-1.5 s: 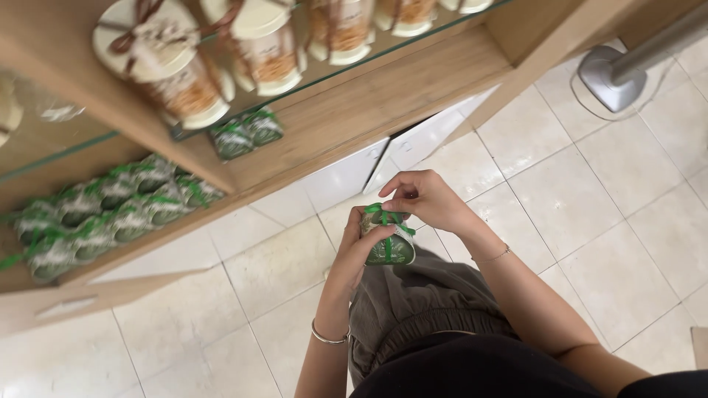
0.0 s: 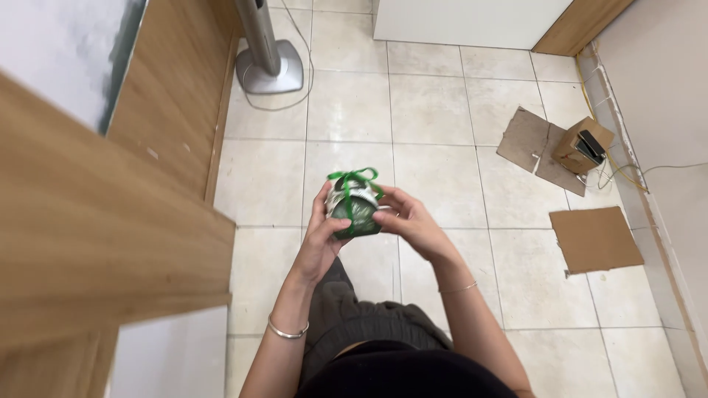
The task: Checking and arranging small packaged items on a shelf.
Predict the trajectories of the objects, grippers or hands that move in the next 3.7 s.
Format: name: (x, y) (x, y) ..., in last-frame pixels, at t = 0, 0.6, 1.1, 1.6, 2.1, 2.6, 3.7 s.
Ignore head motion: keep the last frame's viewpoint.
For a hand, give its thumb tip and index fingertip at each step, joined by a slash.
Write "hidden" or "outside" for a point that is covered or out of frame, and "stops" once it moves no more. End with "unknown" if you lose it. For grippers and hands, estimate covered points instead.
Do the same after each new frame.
small green gift box with green ribbon: (354, 210) (365, 13) outside outside outside outside outside
left hand: (343, 220)/(330, 183) (350, 9)/(345, 9) outside outside outside outside outside
right hand: (376, 216)/(371, 189) (384, 8)/(379, 10) outside outside outside outside outside

